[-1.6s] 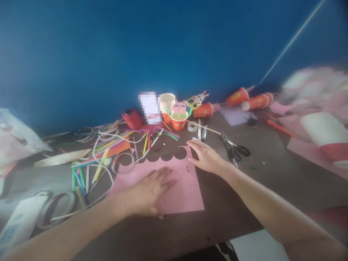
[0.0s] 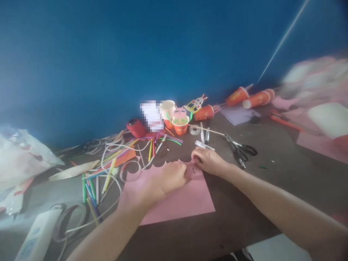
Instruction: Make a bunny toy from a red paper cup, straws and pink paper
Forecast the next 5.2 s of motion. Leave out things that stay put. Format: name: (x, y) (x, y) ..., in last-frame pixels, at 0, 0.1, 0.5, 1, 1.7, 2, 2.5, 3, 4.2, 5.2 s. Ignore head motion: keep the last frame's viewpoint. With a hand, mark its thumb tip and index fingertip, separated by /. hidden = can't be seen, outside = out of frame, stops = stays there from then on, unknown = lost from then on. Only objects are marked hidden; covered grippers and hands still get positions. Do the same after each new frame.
black-handled scissors: (238, 148) (238, 148) (238, 148) (238, 148) (238, 148) (238, 148) (238, 148) (237, 149) (223, 164) (211, 160)
large pink paper sheet with scalloped edge: (167, 194) (168, 196) (167, 194) (167, 194) (166, 194) (166, 194) (164, 194) (160, 194) (167, 196) (166, 198)
right hand: (196, 160)/(194, 160) (196, 159)/(193, 158) (197, 160)/(194, 160) (200, 165)/(196, 167) (203, 162)/(194, 163) (203, 161)/(193, 162) (204, 160)/(195, 160) (244, 154)/(248, 152) (224, 171)/(224, 168) (217, 166)/(221, 162)

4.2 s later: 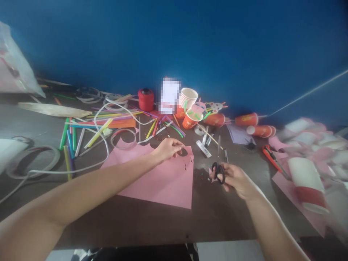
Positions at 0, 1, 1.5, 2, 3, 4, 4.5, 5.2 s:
black-handled scissors: (217, 169) (206, 162) (205, 160) (204, 141) (183, 165) stops
small pink paper piece: hidden hidden hidden (183, 141) (180, 146) (185, 148) stops
left hand: (184, 146)/(184, 148) (184, 146)/(185, 149) (183, 147)/(184, 150) (176, 137)/(176, 141) (177, 141)/(173, 143) (188, 151)/(183, 151) (186, 148)/(182, 150) (189, 149)/(183, 151)
right hand: (218, 175)/(215, 173) (211, 169)/(214, 167) (210, 169)/(216, 165) (198, 148)/(201, 140) (191, 154)/(187, 146) (190, 149)/(187, 151) (188, 149)/(188, 149) (189, 148)/(187, 152)

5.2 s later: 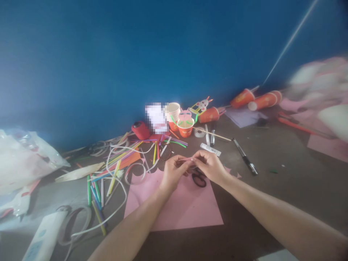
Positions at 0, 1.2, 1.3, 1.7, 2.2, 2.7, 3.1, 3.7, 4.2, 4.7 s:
black-handled scissors: (197, 175) (197, 175) (197, 175) (197, 175) (193, 174) (196, 162) (190, 167) (193, 167) stops
small pink paper piece: (190, 160) (189, 162) (191, 164) (191, 166) (174, 154) (169, 150) (169, 149) (173, 153) stops
left hand: (192, 160)/(189, 163) (190, 162)/(188, 165) (191, 165)/(189, 169) (191, 170)/(192, 170) (175, 154)/(175, 157) (169, 151)/(168, 152) (170, 151)/(170, 151) (176, 155)/(175, 155) stops
right hand: (193, 159)/(193, 163) (191, 164)/(195, 167) (192, 163)/(195, 166) (192, 166)/(194, 169) (196, 171)/(202, 171) (196, 167)/(199, 167) (186, 175)/(190, 169) (188, 174)/(191, 168) (190, 172)/(193, 169) (190, 172)/(194, 170)

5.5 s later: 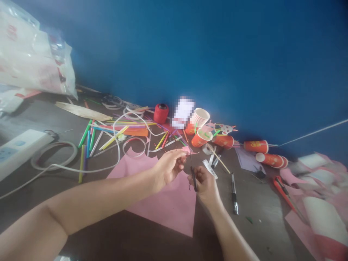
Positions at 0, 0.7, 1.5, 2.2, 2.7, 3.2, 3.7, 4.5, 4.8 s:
right hand: (186, 177)/(194, 178) (187, 178)/(195, 179) (188, 179)/(197, 180) (190, 180)/(198, 180) (191, 181)/(200, 181) (191, 183)/(199, 182) (191, 183)/(198, 182) (190, 178)/(199, 180) (190, 179)/(199, 180)

